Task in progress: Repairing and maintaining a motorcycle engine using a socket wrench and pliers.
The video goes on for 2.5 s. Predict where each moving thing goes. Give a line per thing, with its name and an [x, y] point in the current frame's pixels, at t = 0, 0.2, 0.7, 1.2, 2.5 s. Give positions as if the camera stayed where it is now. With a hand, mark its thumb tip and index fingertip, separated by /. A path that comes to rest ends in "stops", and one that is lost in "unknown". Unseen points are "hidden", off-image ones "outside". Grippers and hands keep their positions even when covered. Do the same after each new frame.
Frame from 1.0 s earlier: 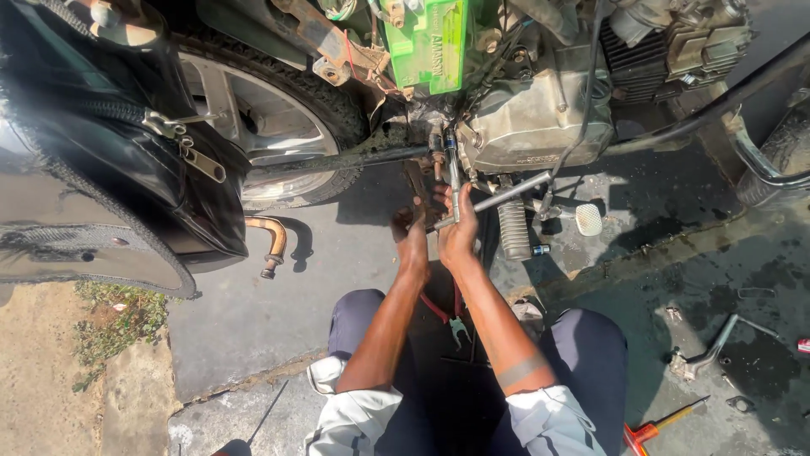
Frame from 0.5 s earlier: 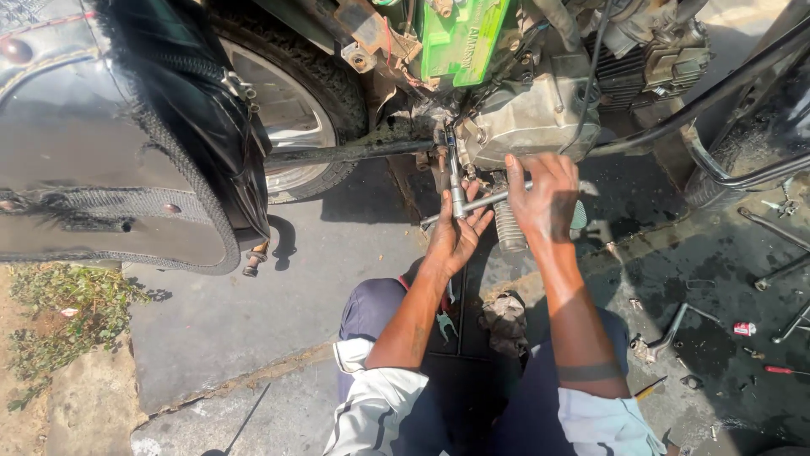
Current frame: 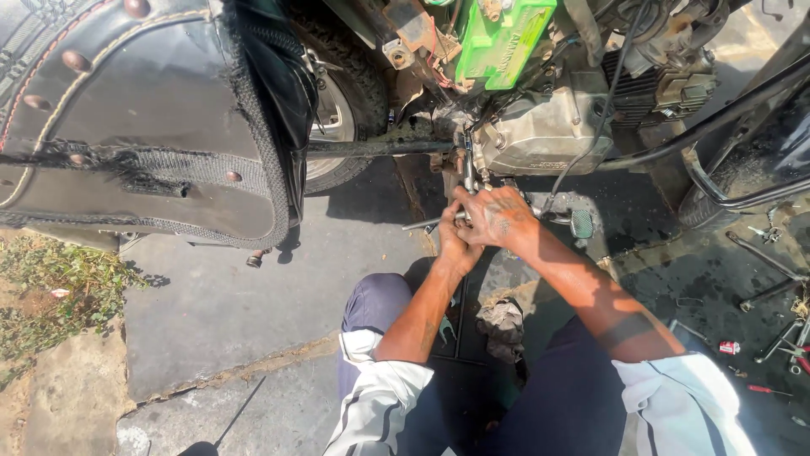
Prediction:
steel T-handle socket wrench: [468, 210] [473, 210] [482, 200] [480, 217] [504, 214]
left hand: [447, 204]/[468, 205] [397, 206]/[414, 216] [554, 179]/[537, 208] [468, 199]/[452, 204] [484, 177]/[483, 192]
right hand: [469, 226]/[462, 197] [463, 213]/[464, 201] [483, 197]/[468, 196] [486, 190]/[463, 185] [488, 194]/[489, 184]

